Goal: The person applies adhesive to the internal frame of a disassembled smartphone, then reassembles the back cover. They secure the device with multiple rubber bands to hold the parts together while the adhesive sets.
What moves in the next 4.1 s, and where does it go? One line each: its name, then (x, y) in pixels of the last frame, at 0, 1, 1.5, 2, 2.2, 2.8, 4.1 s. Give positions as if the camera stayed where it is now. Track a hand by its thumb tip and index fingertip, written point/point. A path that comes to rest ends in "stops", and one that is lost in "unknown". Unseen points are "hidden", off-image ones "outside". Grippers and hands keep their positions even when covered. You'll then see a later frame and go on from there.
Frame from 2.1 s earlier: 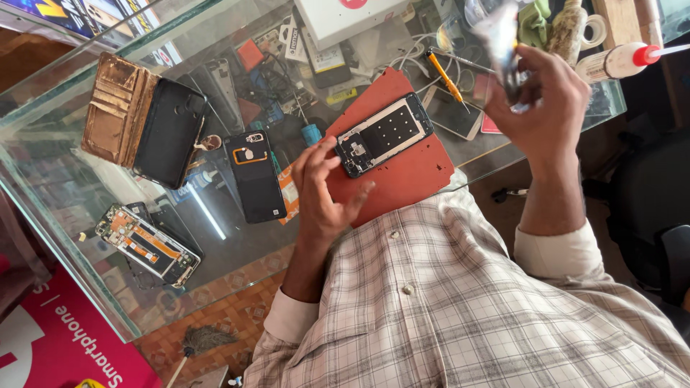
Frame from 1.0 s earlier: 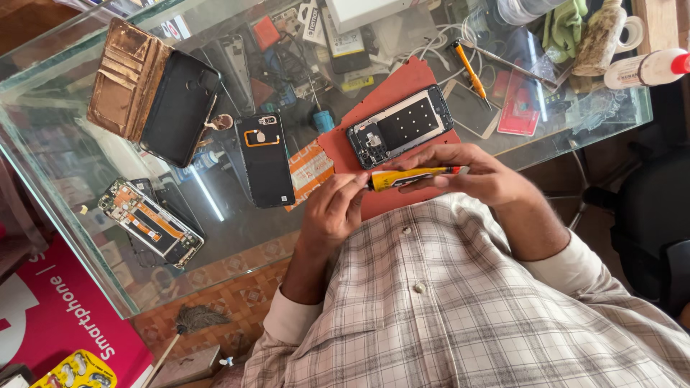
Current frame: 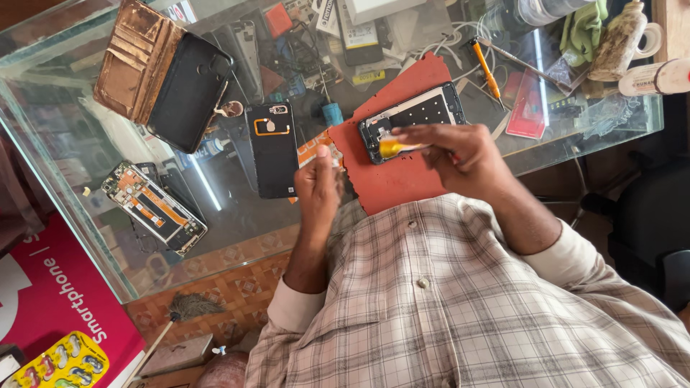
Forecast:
yellow T-7000 glue tube: (408, 147) (377, 129) (376, 136) (378, 144) (379, 147) (384, 159) (417, 155)
left hand: (326, 152)/(335, 185) (318, 155)/(338, 173) (321, 154)/(340, 169) (322, 153)/(340, 170) (323, 152)/(345, 164) (338, 152)/(349, 169) (337, 153)/(350, 168)
right hand: (431, 149)/(404, 138) (405, 135)/(379, 120) (410, 143)/(380, 129) (413, 148)/(385, 139) (413, 150)/(386, 142) (417, 162)/(393, 153) (446, 165)/(426, 151)

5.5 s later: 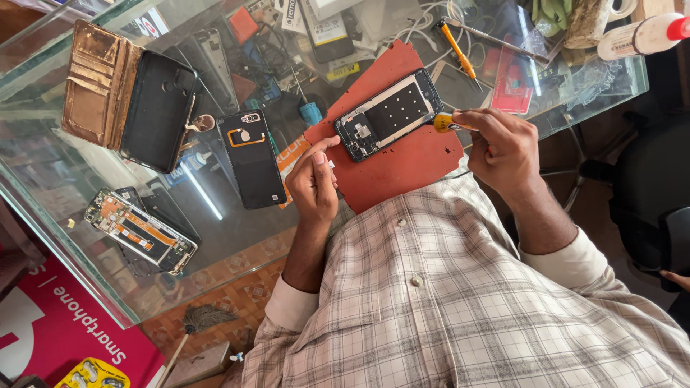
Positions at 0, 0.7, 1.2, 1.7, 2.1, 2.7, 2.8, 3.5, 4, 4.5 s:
yellow T-7000 glue tube: (450, 123) (469, 105) (447, 75) (454, 90) (465, 105) (461, 119) (458, 110) (357, 119) (364, 112) (373, 105)
left hand: (318, 154)/(336, 150) (320, 152)/(337, 146) (321, 153)/(338, 149) (321, 152)/(339, 150) (323, 152)/(340, 150) (324, 150)/(341, 151) (323, 151)/(339, 148) (324, 152)/(337, 168) stops
right hand: (479, 129)/(460, 114) (499, 114)/(481, 98) (474, 82)/(459, 69) (485, 96)/(466, 85) (495, 114)/(476, 100) (492, 127)/(474, 111) (487, 120)/(468, 105) (392, 123)/(365, 113) (399, 119)/(371, 106) (410, 116)/(381, 99)

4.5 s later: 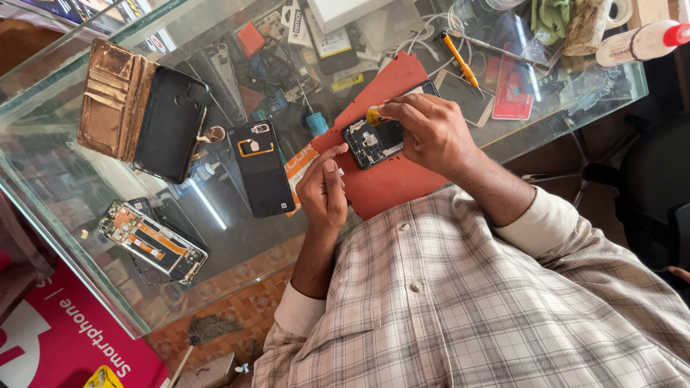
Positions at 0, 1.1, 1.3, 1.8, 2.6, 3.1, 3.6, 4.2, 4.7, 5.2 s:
yellow T-7000 glue tube: (376, 115) (406, 103) (413, 100) (431, 90) (459, 86) (479, 117) (408, 155) (385, 183) (405, 198) (408, 197)
small white glue cap: hidden hidden hidden hidden hidden hidden hidden (457, 161) (459, 170) (459, 182)
left hand: (329, 161)/(341, 181) (332, 162)/(343, 176) (332, 161)/(343, 174) (331, 162)/(345, 170) (333, 162)/(346, 169) (330, 162)/(347, 169) (394, 159)/(404, 160) (406, 181)/(413, 161) (423, 176)/(395, 193) (415, 186)/(401, 181)
right hand: (412, 124)/(384, 109) (439, 113)/(415, 97) (446, 110)/(423, 92) (460, 97)/(442, 84) (485, 94)/(469, 79) (504, 122)/(487, 108) (407, 193)/(417, 153) (458, 166)/(457, 146) (459, 170)/(449, 163) (460, 188)/(456, 174)

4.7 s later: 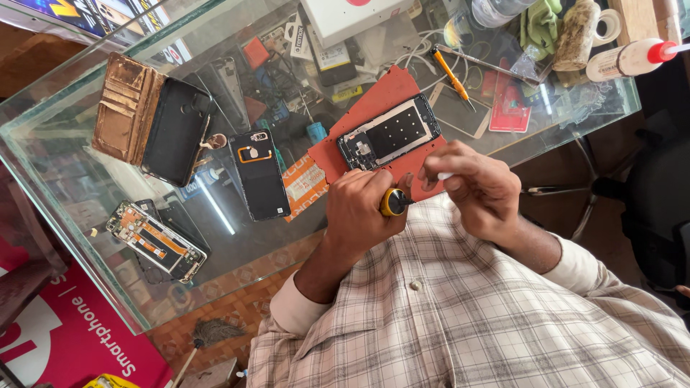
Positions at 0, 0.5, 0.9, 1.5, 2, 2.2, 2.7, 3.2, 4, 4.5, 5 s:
yellow T-7000 glue tube: (391, 202) (395, 202) (395, 202) (393, 200) (395, 195) (394, 190) (398, 180) (496, 69) (507, 71) stops
small white glue cap: (445, 176) (445, 187) (439, 190) (417, 197) (417, 195) (419, 190) (430, 184) (449, 130) (484, 30) stops
blue phone back cover with black inside: (260, 175) (260, 175) (260, 175) (260, 175) (260, 175) (260, 175) (260, 175) (254, 170) (370, 164) (403, 202) (396, 208)
left hand: (412, 182)/(385, 197) (405, 192)/(392, 187) (407, 191)/(402, 193) (407, 188)/(389, 189) (394, 162)/(378, 189) (417, 195)/(382, 186) (407, 200)/(396, 153) (283, 170)/(216, 163) (339, 177)/(328, 148) (365, 220)/(364, 214) (364, 221)/(360, 216)
right hand: (445, 176)/(435, 169) (446, 193)/(443, 179) (442, 195)/(440, 183) (413, 200)/(416, 190) (408, 183)/(431, 208) (412, 194)/(427, 199) (400, 214)/(412, 177) (479, 89)/(496, 57) (409, 156)/(383, 141) (444, 175)/(436, 163) (393, 204)/(383, 196)

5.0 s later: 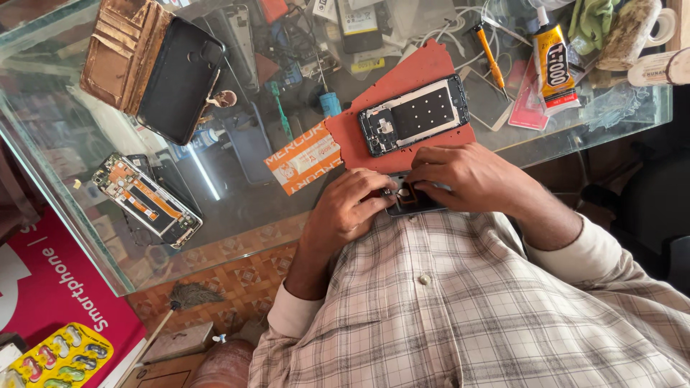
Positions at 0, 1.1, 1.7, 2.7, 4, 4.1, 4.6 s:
blue phone back cover with black inside: (423, 196) (426, 197) (418, 187) (420, 177) (415, 161) (413, 159) (411, 167)
left hand: (388, 205)/(386, 200) (379, 200)/(388, 195) (379, 197)/(393, 186) (376, 187)/(384, 171) (376, 177)/(378, 162) stops
right hand: (419, 192)/(410, 182) (415, 189)/(407, 186) (425, 173)/(411, 165) (411, 165)/(407, 156) (405, 143)/(411, 137) stops

